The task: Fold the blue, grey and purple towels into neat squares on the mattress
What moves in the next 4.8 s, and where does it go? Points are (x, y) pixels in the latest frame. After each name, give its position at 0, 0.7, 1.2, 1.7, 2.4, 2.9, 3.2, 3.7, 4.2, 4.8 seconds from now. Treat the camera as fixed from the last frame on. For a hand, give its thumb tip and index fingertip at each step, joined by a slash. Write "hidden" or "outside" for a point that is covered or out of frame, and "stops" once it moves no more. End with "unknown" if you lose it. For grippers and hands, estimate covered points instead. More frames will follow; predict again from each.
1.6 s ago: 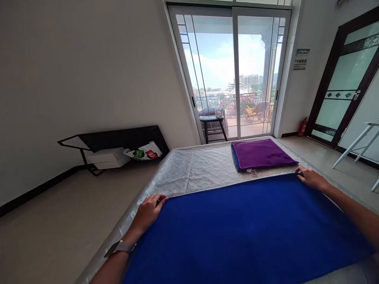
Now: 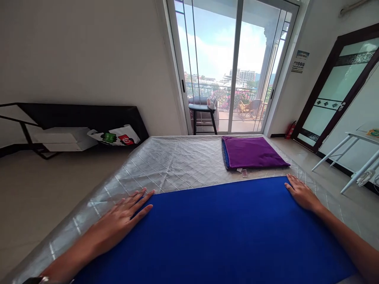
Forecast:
left hand: (144, 209)/(152, 192) (145, 202)/(150, 188) (149, 203)/(153, 188) (146, 205)/(149, 189) (150, 203)/(149, 188) (149, 204)/(148, 188) (149, 204)/(148, 188) (149, 203)/(149, 188) (147, 204)/(150, 188) (144, 206)/(149, 190)

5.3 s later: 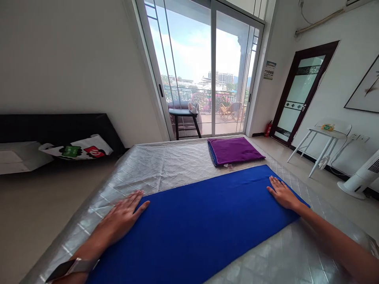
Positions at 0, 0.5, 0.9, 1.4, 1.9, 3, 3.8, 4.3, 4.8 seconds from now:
left hand: (141, 207)/(145, 195) (140, 208)/(145, 196) (143, 206)/(143, 193) (146, 205)/(143, 192) (147, 203)/(144, 191) (149, 201)/(145, 190) (140, 208)/(139, 193) (134, 210)/(136, 194) (166, 191)/(159, 183)
right hand: (268, 186)/(267, 178) (233, 183)/(233, 172) (245, 175)/(245, 168) (260, 167)/(261, 161) (204, 192)/(207, 180) (215, 182)/(216, 174) (258, 168)/(258, 162) (258, 171)/(259, 162) (256, 169)/(258, 162)

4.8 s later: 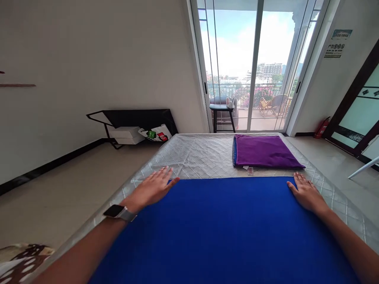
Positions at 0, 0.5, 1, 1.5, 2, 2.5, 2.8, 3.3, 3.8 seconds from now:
left hand: (180, 182)/(179, 172) (268, 186)/(261, 175) (175, 188)/(175, 178) (165, 190)/(165, 179) (268, 188)/(259, 175) (224, 188)/(218, 177) (160, 190)/(158, 180) (165, 185)/(162, 177) (285, 230)/(270, 205)

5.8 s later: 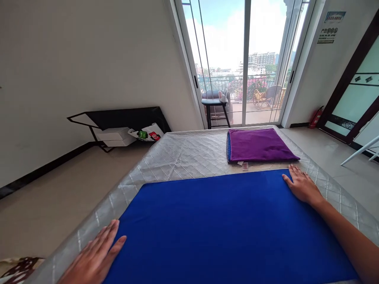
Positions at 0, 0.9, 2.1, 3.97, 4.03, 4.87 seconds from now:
blue towel: (219, 222) (219, 222) (219, 222) (222, 215) (223, 216) (174, 232)
left hand: (116, 245)/(114, 222) (179, 190)/(178, 179) (146, 193)/(145, 184) unknown
right hand: (283, 174)/(287, 164) (278, 175)/(283, 165) (292, 180)/(290, 171) (296, 168)/(293, 169) (295, 167)/(293, 167) (141, 172)/(138, 174)

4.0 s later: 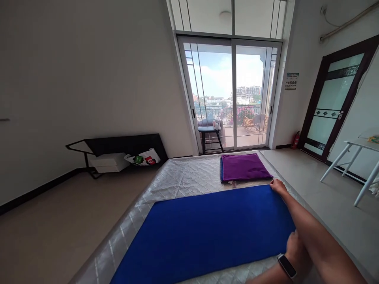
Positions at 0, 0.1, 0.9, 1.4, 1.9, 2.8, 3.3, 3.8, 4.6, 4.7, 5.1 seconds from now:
blue towel: (216, 230) (217, 231) (181, 237) (184, 239) (178, 234) outside outside (206, 250) (204, 254) (202, 256) outside
right hand: (270, 184)/(268, 184) (268, 183)/(267, 183) (157, 192)/(154, 194) (155, 203)/(152, 204) (169, 182)/(165, 182) (295, 238)/(275, 208) (367, 202)/(352, 185) (182, 189)/(183, 189) outside outside outside/(274, 267)

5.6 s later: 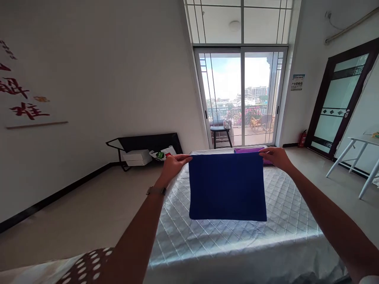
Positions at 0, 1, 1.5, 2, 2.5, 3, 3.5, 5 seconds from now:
blue towel: (227, 187) (233, 203) stops
left hand: (194, 156)/(192, 157) (195, 236)/(202, 232) (227, 197)/(231, 194) (239, 190)/(238, 183) (211, 189)/(207, 185) (210, 190)/(205, 184) (249, 193)/(247, 185) (249, 200)/(246, 190)
right hand: (258, 153)/(259, 153) (271, 221)/(266, 226) (247, 180)/(246, 176) (247, 184)/(247, 179) (247, 184)/(247, 178) (247, 185)/(248, 179) (248, 186)/(248, 180) (252, 201)/(251, 190)

